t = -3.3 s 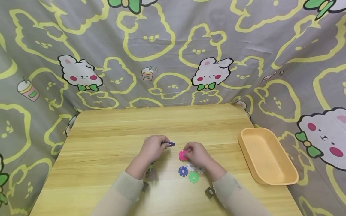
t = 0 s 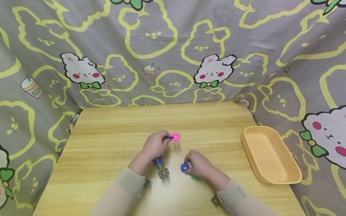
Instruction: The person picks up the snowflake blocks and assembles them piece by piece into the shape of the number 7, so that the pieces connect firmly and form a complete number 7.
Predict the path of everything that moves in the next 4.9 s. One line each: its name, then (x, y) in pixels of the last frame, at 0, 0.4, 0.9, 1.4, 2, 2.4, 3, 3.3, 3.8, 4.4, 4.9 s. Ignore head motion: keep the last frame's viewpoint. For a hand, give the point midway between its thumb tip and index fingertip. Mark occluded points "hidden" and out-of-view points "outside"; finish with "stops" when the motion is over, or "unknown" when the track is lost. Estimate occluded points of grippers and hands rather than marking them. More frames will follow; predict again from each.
multicolored snowflake block assembly: (158, 161) (156, 162) (156, 164) (155, 163) (157, 162) (157, 163) (156, 163) (154, 164) (143, 147) stops
pink snowflake block: (176, 137) (176, 139) (178, 142) (177, 143) (178, 142) (178, 143) (179, 143) (177, 142) (171, 144) (171, 143) (171, 141)
dark blue snowflake block: (185, 167) (186, 148) (186, 141) (185, 142) (186, 142) (185, 143) (186, 142) (183, 142) (177, 143) stops
orange snowflake block: (198, 158) (198, 158) (198, 158) (198, 158) (198, 158) (198, 158) (198, 158) (198, 157) (198, 156) (195, 154) (187, 143)
left hand: (170, 140) (171, 142) (173, 144) (175, 145) (175, 143) (175, 145) (177, 146) (182, 145) (176, 145) stops
right hand: (186, 170) (190, 150) (191, 142) (188, 144) (188, 144) (187, 145) (188, 144) (186, 144) (198, 156) (196, 153) (189, 142)

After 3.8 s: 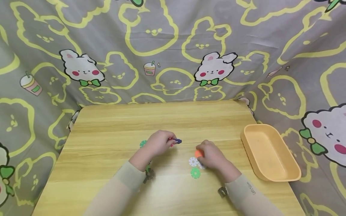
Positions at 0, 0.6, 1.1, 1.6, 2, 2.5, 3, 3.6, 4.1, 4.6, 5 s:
orange snowflake block: (198, 154) (195, 152) (187, 141) (186, 140) (186, 140) (186, 141) (182, 139) stops
light green snowflake block: (195, 173) (195, 173) (195, 173) (195, 173) (195, 173) (195, 173) (195, 173) (195, 167) (195, 158) (195, 155) (193, 141)
white snowflake block: (193, 161) (193, 161) (193, 161) (193, 161) (193, 161) (193, 161) (193, 161) (192, 158) (191, 149) stops
right hand: (198, 154) (196, 151) (189, 140) (189, 140) (188, 140) (187, 141) (193, 148) (196, 171) (195, 160) (196, 156) (196, 142)

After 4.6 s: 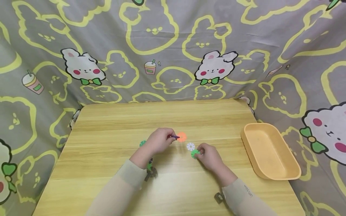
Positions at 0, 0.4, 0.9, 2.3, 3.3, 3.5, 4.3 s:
light green snowflake block: (195, 154) (193, 140) (192, 138) (187, 137) (183, 138) stops
white snowflake block: (190, 146) (190, 146) (190, 146) (190, 146) (193, 147) (191, 143) (191, 137)
right hand: (196, 155) (196, 141) (195, 139) (193, 136) (194, 148) (195, 143) (195, 136)

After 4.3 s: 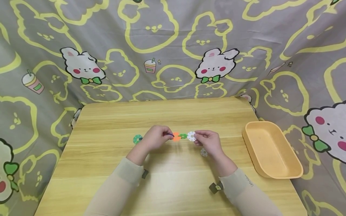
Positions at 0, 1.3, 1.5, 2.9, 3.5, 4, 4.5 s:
light green snowflake block: (184, 136) (182, 138) (177, 135) (180, 136) stops
white snowflake block: (191, 136) (188, 138) (183, 135) stops
gray snowflake block: (204, 152) (204, 152) (204, 152) (197, 137) (194, 137) stops
right hand: (195, 135) (194, 138) (201, 141) (199, 136) (195, 138) stops

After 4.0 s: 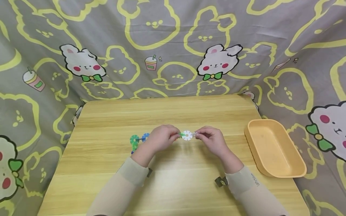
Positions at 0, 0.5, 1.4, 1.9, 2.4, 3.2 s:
multicolored snowflake block assembly: (137, 140) (137, 139) (139, 142) (138, 140) (138, 141) (161, 122)
light green snowflake block: (182, 135) (183, 134) (183, 132) (184, 134) (184, 138) (188, 140)
white snowflake block: (187, 136) (186, 135) (188, 133) (189, 136) (188, 139) (193, 144)
gray snowflake block: (195, 134) (194, 134) (196, 133) (196, 135) (195, 139) (199, 147)
left hand: (180, 137) (181, 137) (182, 136) (182, 138) (183, 141) (169, 125)
right hand: (197, 135) (196, 136) (198, 134) (197, 137) (196, 141) (194, 145)

